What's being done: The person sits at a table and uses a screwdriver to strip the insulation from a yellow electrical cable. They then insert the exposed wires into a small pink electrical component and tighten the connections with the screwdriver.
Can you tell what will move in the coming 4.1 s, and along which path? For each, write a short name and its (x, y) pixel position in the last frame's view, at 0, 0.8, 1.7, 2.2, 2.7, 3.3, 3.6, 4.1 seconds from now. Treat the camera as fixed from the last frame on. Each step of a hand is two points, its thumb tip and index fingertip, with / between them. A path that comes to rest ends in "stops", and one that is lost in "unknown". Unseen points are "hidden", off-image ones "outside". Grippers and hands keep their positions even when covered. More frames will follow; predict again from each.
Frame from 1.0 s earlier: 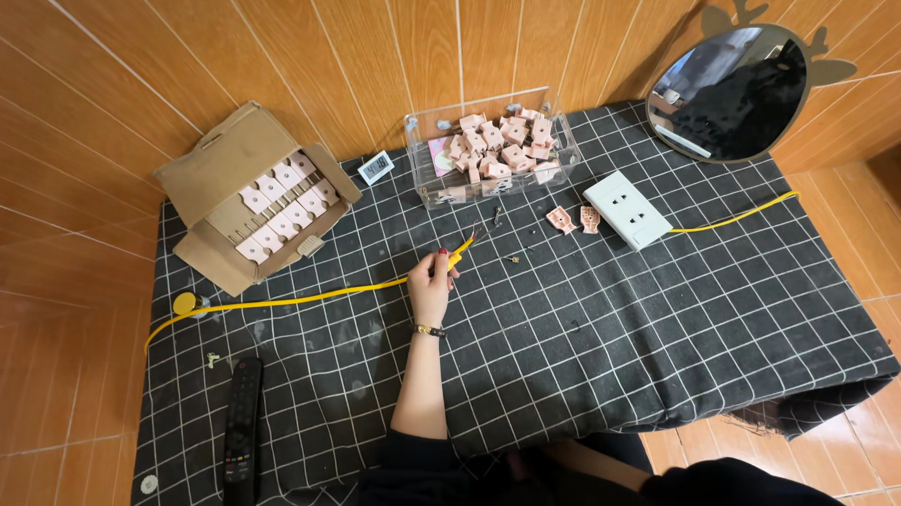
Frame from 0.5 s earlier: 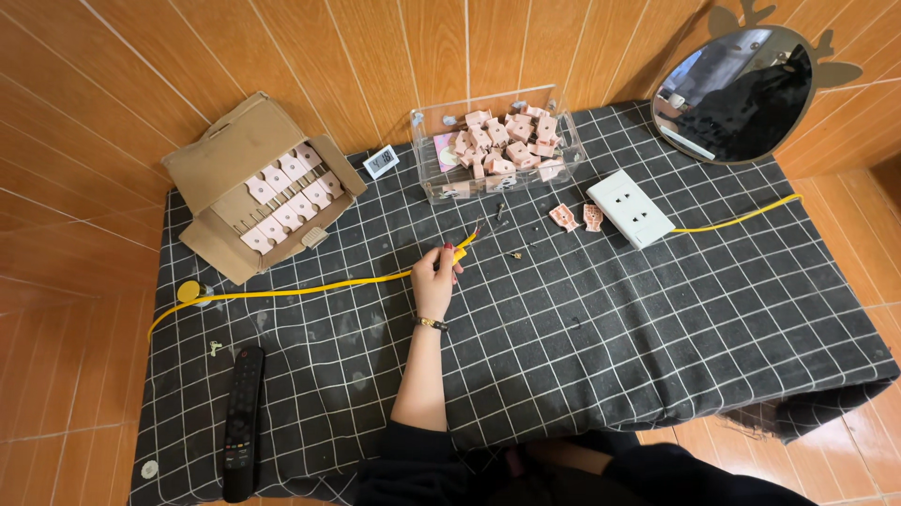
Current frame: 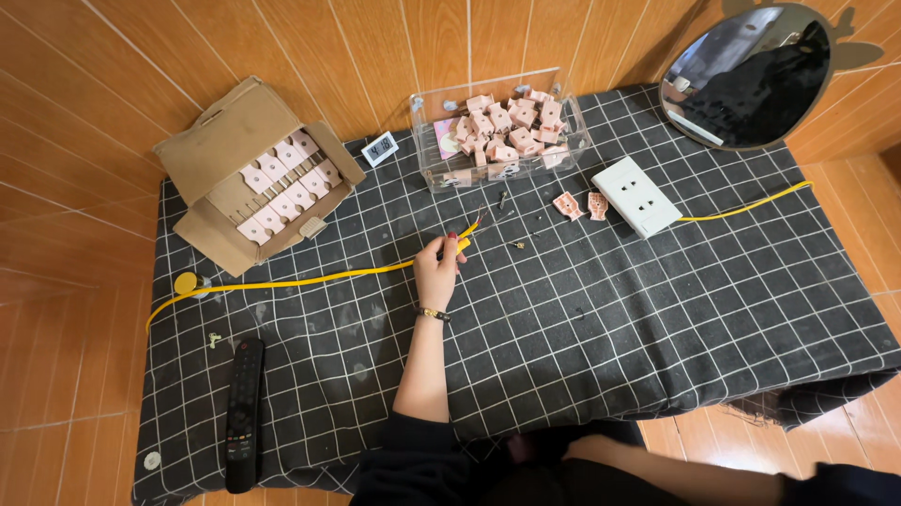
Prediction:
small metal plug pin: (501, 200) (501, 202) (530, 233) (534, 229) stops
left hand: (452, 236)/(463, 242) (445, 229)/(456, 235) (468, 236)/(475, 237) (482, 243)/(481, 235) (474, 243)/(482, 229) (469, 238)/(475, 241) (473, 241)/(477, 236) (467, 235)/(473, 233)
right hand: outside (507, 205)/(503, 203) (538, 226)/(535, 222) (540, 221)/(533, 216) (538, 218)/(534, 217) (532, 219)/(531, 217) stops

